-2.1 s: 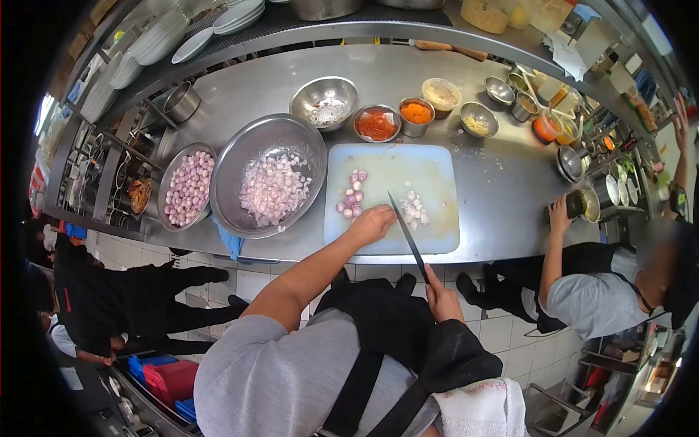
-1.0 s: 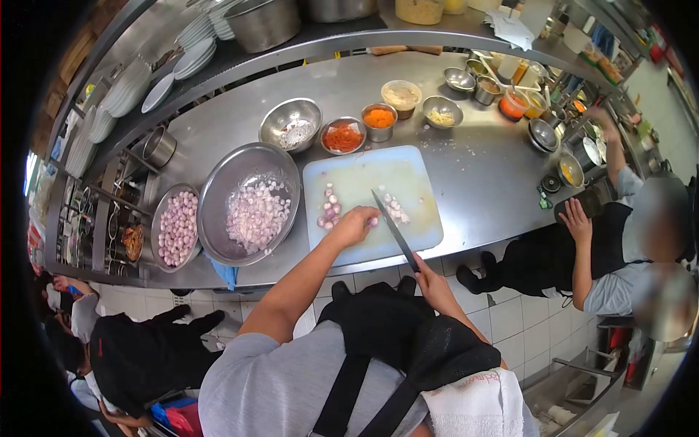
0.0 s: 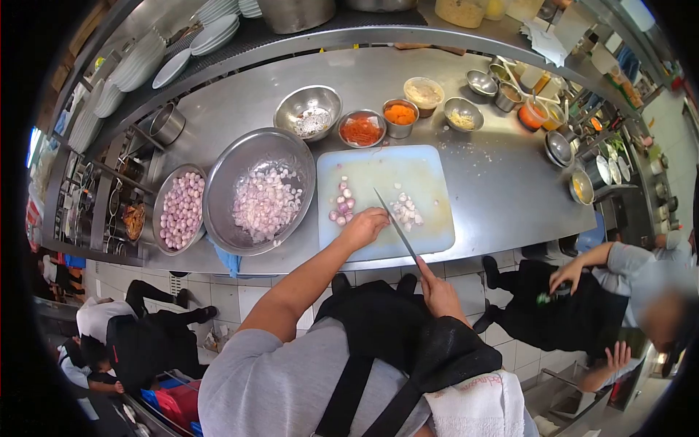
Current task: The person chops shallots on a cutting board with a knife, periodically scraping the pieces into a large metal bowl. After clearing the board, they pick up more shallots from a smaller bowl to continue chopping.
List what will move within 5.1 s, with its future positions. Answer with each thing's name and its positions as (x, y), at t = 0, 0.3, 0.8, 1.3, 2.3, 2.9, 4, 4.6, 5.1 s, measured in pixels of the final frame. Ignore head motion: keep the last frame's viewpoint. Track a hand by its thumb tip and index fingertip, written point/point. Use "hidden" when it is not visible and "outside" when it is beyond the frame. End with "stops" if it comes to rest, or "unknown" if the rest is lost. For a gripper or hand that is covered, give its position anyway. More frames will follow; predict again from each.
peeled shallot: (344, 186) (344, 186) (344, 186) (344, 186) (344, 186) (344, 186) (344, 186) (359, 192) (388, 220)
left hand: (384, 223)/(387, 220) (383, 222)/(387, 220) (386, 221)/(387, 214) (385, 222)/(388, 219) (379, 221)/(385, 218) (379, 221)/(383, 218) (379, 223)/(381, 220) (360, 194)/(355, 187) (386, 221)/(388, 218)
right hand: (421, 279)/(420, 255) (422, 278)/(420, 254) (431, 270)/(427, 249) (429, 270)/(427, 247) (431, 270)/(424, 247) (435, 272)/(428, 249) (433, 267)/(425, 246) (436, 271)/(433, 251) (430, 280)/(428, 255)

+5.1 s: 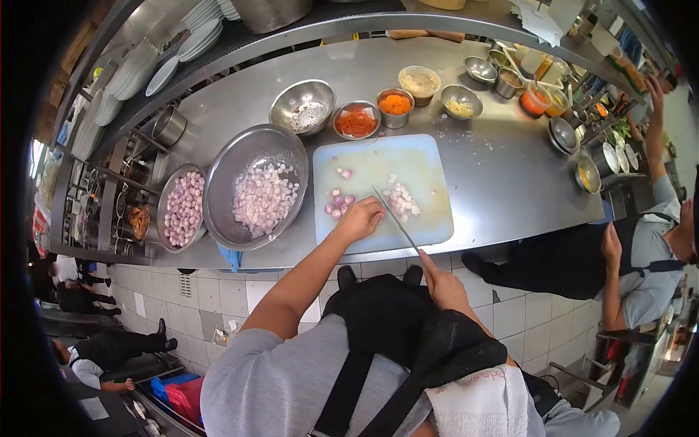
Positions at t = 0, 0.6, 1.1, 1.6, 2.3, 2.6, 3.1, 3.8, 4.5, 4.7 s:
right hand: (425, 273)/(423, 247) (424, 272)/(421, 248) (425, 266)/(422, 243) (426, 265)/(423, 241) (425, 263)/(419, 238) (427, 263)/(421, 238) (427, 261)/(421, 236) (431, 262)/(423, 240) (437, 259)/(431, 237) (437, 261)/(430, 236)

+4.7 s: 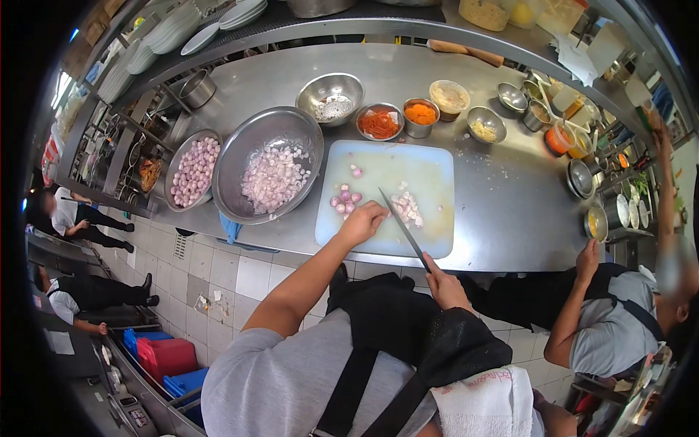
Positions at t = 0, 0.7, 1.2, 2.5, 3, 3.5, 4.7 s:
long kitchen knife with yellow handle: (405, 231) (402, 229) (400, 230) (408, 229) (404, 220) (406, 214) (364, 333)
peeled shallot: (356, 173) (356, 173) (356, 173) (398, 224) hidden hidden hidden
left hand: (385, 216)/(386, 211) (386, 214)/(387, 211) (386, 213)/(388, 211) (382, 220)/(391, 211) (386, 236)/(391, 226) (348, 283)/(351, 280) (295, 311)/(297, 306)
right hand: (429, 275)/(427, 250) (421, 276)/(419, 252) (421, 274)/(420, 250) (420, 273)/(423, 250) (408, 265)/(413, 243) (416, 273)/(423, 251) (359, 360)/(367, 349)

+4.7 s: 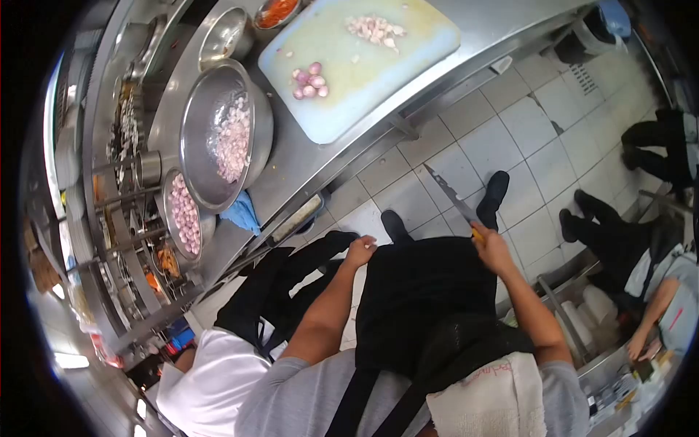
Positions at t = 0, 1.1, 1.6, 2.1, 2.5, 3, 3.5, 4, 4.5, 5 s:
long kitchen knife with yellow handle: (457, 204) (435, 235) (465, 208) (403, 59) (369, 2) (369, 45) (373, 35) (381, 49) (387, 55) (388, 57)
peeled shallot: hidden hidden hidden (366, 199) (329, 116) (333, 71) (352, 58) stops
left hand: (376, 242)/(374, 236) (385, 154)/(381, 148) (432, 222)/(433, 222) (372, 205)/(375, 188) (331, 120)/(323, 105) (336, 71)/(315, 63) (353, 59)/(343, 52) stops
right hand: (474, 238)/(474, 219) (424, 259)/(433, 255) (446, 254)/(460, 238) (446, 121)/(444, 93) (415, 34)/(401, 14) (430, 60)/(417, 50) (437, 53)/(422, 40) (450, 68)/(421, 44) (463, 81)/(432, 56) (470, 79)/(437, 55)

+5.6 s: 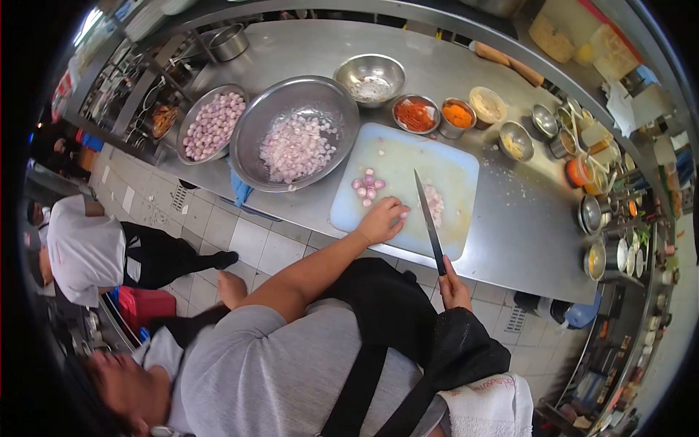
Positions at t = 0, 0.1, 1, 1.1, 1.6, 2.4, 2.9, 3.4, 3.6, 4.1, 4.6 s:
left hand: (402, 218)/(406, 208) (405, 215)/(403, 208) (390, 217)/(391, 210) (399, 213)/(398, 202) (406, 218)/(410, 210) (410, 214)/(414, 212) (409, 213)/(414, 212) (407, 214)/(412, 212) (408, 213)/(411, 212) (408, 212)/(411, 210) (413, 213)/(418, 209)
right hand: (440, 278)/(446, 255) (441, 280)/(446, 257) (443, 267)/(448, 247) (436, 274)/(441, 254) (432, 287)/(439, 266) (429, 288)/(436, 264) (427, 285)/(434, 261) (428, 283)/(434, 259) (426, 282)/(433, 259) (426, 286)/(432, 263) (433, 285)/(439, 263)

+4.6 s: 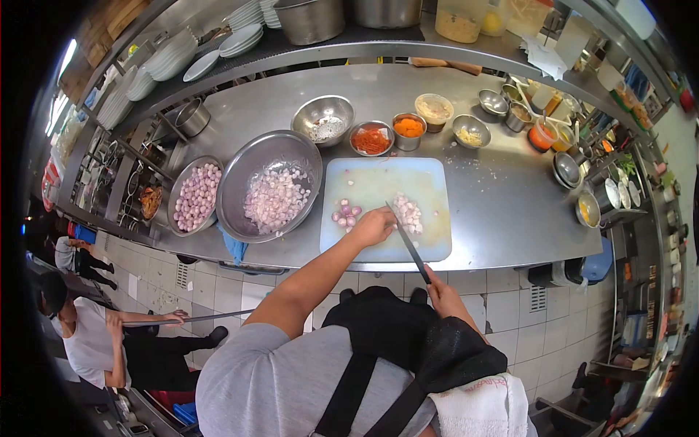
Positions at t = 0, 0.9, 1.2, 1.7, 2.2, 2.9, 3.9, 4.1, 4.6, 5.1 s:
peeled shallot: hidden hidden hidden hidden hidden hidden (355, 210) (355, 210) (355, 210) (373, 210)
left hand: (392, 226)/(395, 220) (384, 222)/(387, 216) (384, 224)/(388, 222) (380, 224)/(386, 221) (380, 224)/(385, 221) (381, 225)/(385, 221) (380, 224)/(384, 222) (380, 224)/(384, 221) (381, 225)/(385, 222) (373, 213)/(377, 205)

